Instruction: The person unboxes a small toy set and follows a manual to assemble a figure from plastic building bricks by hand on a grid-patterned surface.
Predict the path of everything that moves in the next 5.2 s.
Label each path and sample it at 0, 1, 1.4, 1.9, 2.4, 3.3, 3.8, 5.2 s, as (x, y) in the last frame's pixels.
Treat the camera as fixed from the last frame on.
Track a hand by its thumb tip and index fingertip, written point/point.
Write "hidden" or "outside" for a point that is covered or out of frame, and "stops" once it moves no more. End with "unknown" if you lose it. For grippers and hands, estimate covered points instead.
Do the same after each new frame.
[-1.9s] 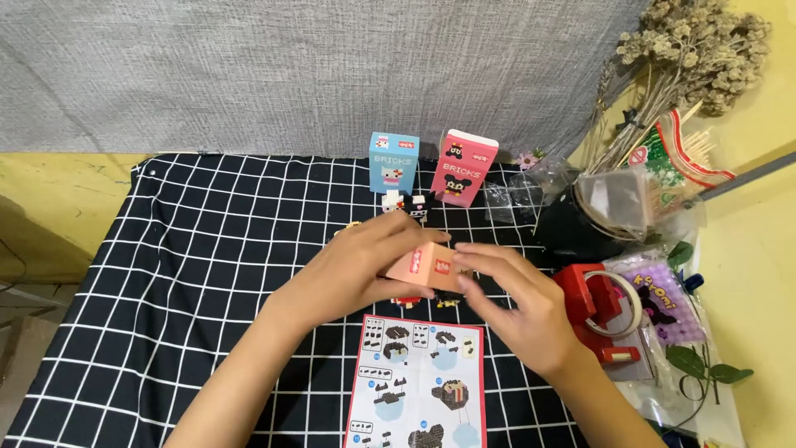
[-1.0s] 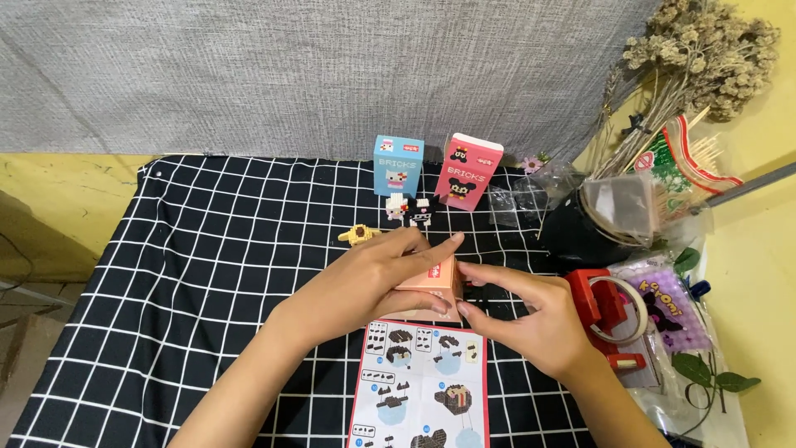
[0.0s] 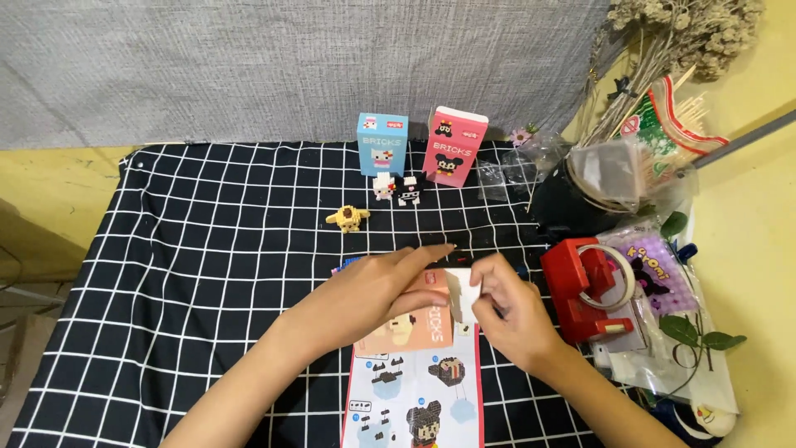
peach BRICKS box: (408, 317) (390, 378) (400, 384) (395, 384) (393, 390) (364, 385) (344, 381) (362, 393)
folded orange-edged instruction leaflet: hidden hidden hidden hidden hidden (427, 370) (433, 373) (443, 343)
left hand: (443, 302)/(451, 249) (409, 418)/(411, 417) (388, 436)/(402, 423) (392, 430)/(401, 415) (416, 416)/(427, 362) (406, 357)/(426, 328) (369, 362)/(407, 331) (358, 389)/(402, 363)
right hand: (479, 299)/(474, 291) outside/(422, 403) outside/(428, 412) outside/(433, 414) (433, 389)/(444, 402) (451, 377)/(433, 356) (480, 374)/(463, 363) (478, 374)/(473, 366)

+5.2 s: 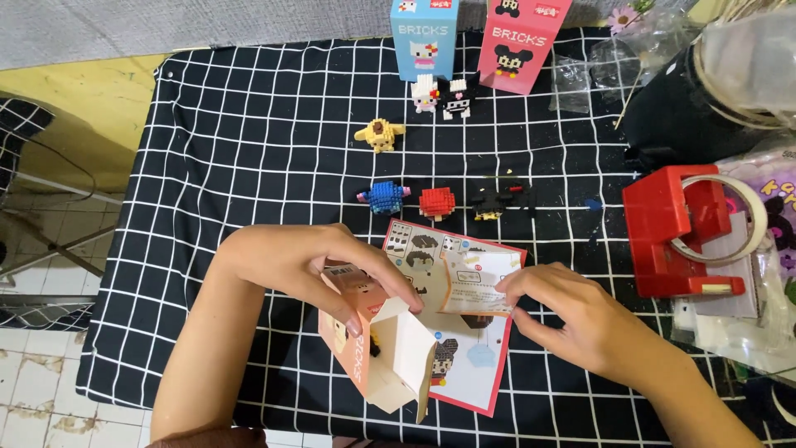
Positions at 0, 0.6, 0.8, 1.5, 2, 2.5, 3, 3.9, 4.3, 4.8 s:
peach BRICKS box: (367, 336) (364, 315) (366, 307) (344, 306) (345, 330) (319, 326) (322, 320) (357, 309) (355, 311) (364, 309)
folded orange-edged instruction leaflet: (480, 281) (483, 285) (482, 285) (481, 276) (481, 271) (477, 260) stops
bunch of tiny yellow and black bricks: (374, 342) (415, 330) (426, 327) (415, 321) (412, 325) (395, 317) (388, 321) (400, 322) (399, 324) (407, 328)
left hand: (362, 331)/(416, 307) (420, 291)/(401, 286) (423, 291)/(419, 280) (387, 283)/(423, 259) (394, 295)/(419, 269) (339, 298)/(382, 262) (347, 292)/(380, 257) (371, 353)/(373, 272) (371, 355)/(373, 273) (369, 352)/(381, 274)
right hand: (516, 321)/(511, 312) (512, 318)/(503, 306) (511, 318)/(506, 309) (509, 309)/(507, 298) (511, 306)/(509, 291) (496, 351)/(490, 340) (479, 337)/(453, 324) (464, 356)/(443, 342) (475, 339)/(455, 343) (471, 346)/(475, 355)

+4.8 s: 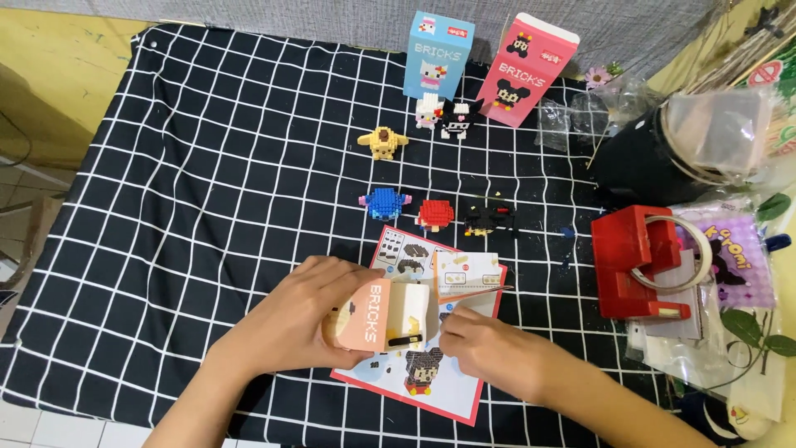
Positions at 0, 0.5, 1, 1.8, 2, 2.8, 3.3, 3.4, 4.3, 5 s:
peach BRICKS box: (366, 314) (360, 319) (357, 322) (366, 338) (361, 328) (335, 291) (347, 297) (350, 301) (292, 57) (350, 41)
blue BRICKS box: (437, 56) (437, 56) (437, 56) (437, 56) (437, 56) (437, 56) (437, 56) (437, 56) (438, 54) (532, 20)
bunch of tiny yellow and black bricks: (408, 335) (407, 342) (407, 341) (409, 361) (399, 328) hidden hidden hidden hidden hidden
left hand: (368, 358)/(386, 279) (370, 362)/(386, 281) (368, 367)/(385, 282) (373, 372)/(396, 297) (371, 368)/(392, 284) (349, 334)/(353, 251) (356, 341)/(360, 260) (360, 348)/(364, 267) (328, 80)/(246, 1) (389, 78)/(301, 7)
right hand: (457, 358)/(461, 366) (413, 326)/(385, 332) (450, 344)/(427, 337) (447, 402)/(422, 377) (450, 350)/(410, 330) (415, 369)/(400, 365) (409, 362)/(415, 374) (415, 355)/(403, 344) (471, 32)/(465, 11) (560, 49)/outside

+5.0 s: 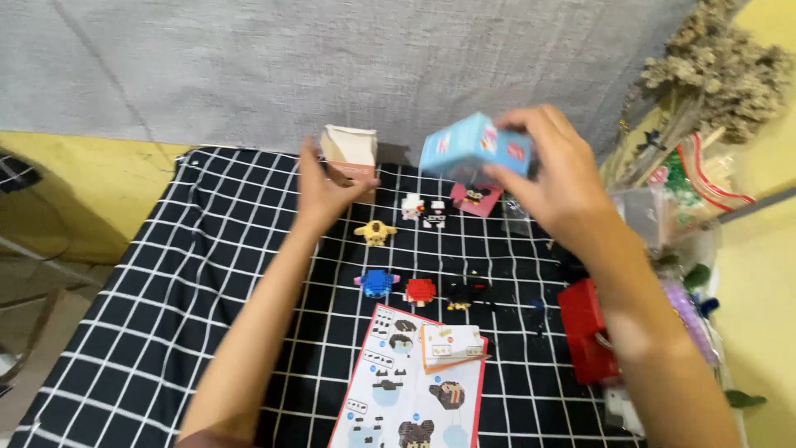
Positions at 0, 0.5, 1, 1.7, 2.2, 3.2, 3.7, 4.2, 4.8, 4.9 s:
blue BRICKS box: (475, 152) (444, 411) (425, 382) (421, 382) (418, 387) (407, 390) (419, 374) (416, 365) stops
folded teal-edged instruction leaflet: hidden hidden hidden hidden hidden hidden hidden (424, 396) (427, 416) (436, 423)
left hand: (378, 188)/(314, 142) outside/(445, 382) (425, 406)/(436, 378) (429, 403)/(435, 383) (427, 421)/(434, 386) (410, 406)/(418, 380) (418, 411)/(441, 412) (401, 398)/(390, 399) (396, 402)/(392, 396) (406, 404)/(396, 398)
right hand: (492, 173)/(499, 131) (476, 447)/(467, 411) (461, 437)/(460, 406) (456, 432)/(457, 409) (456, 444)/(456, 422) outside/(435, 442) outside/(438, 430) (455, 413)/(446, 387) outside/(462, 439) outside/(470, 438)

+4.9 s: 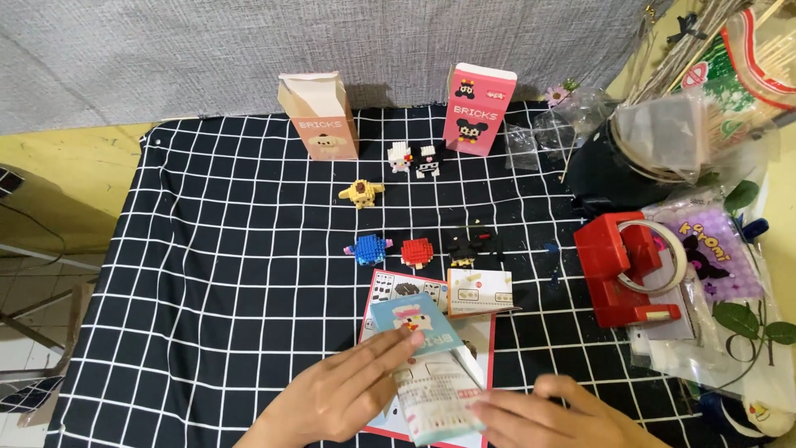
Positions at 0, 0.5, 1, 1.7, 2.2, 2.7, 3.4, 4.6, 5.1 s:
blue BRICKS box: (414, 330) (421, 332) (420, 330) (409, 332) (405, 324) (405, 326) (403, 345) (424, 363) (422, 365)
folded teal-edged instruction leaflet: (439, 396) (455, 425) (456, 422) (438, 413) (453, 414) (457, 414) (487, 402) (482, 434) (461, 418)
left hand: (404, 381)/(393, 376) (394, 383)/(378, 395) (387, 385)/(378, 393) (393, 395)/(388, 388) (378, 375)/(380, 371) (384, 375)/(381, 373) (414, 412)/(404, 409) outside/(443, 401) (426, 425)/(420, 429)
right hand: (492, 434)/(475, 410) outside/(568, 442) outside/(566, 446) outside/(493, 436) outside/(504, 430) outside/(506, 432) (518, 422)/(520, 406) outside (481, 425)/(468, 409)

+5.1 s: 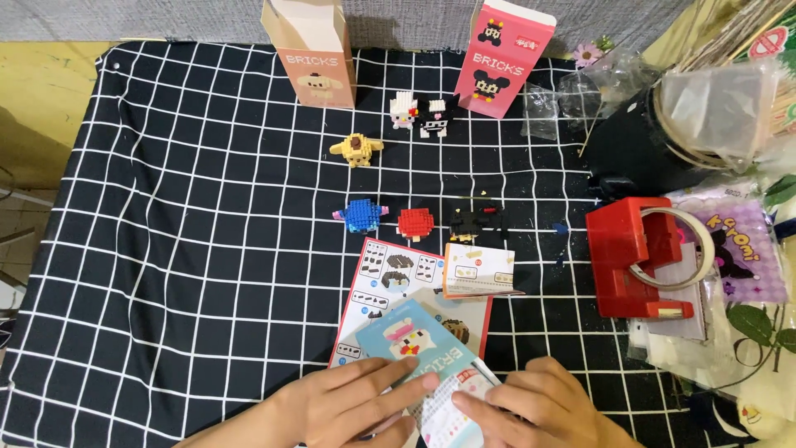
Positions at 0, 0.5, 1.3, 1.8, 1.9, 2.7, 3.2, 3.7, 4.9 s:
blue BRICKS box: (415, 346) (425, 364) (413, 367) (415, 359) (411, 357) (423, 358) (418, 352) (419, 356) (428, 348)
left hand: (416, 411)/(409, 414) (421, 429)/(408, 433) (400, 433)/(410, 394) (388, 421)/(426, 384) (394, 425)/(422, 388) (392, 425)/(429, 349) (395, 412)/(430, 350) (416, 396)/(431, 343) (402, 358)/(414, 393)
right hand: (474, 413)/(462, 397) (487, 444)/(460, 409) (477, 423)/(461, 391) (460, 414)/(449, 396) (453, 407)/(450, 387) (468, 387)/(461, 378) (462, 375)/(459, 363) (452, 377)/(458, 368) (495, 398)/(469, 378)

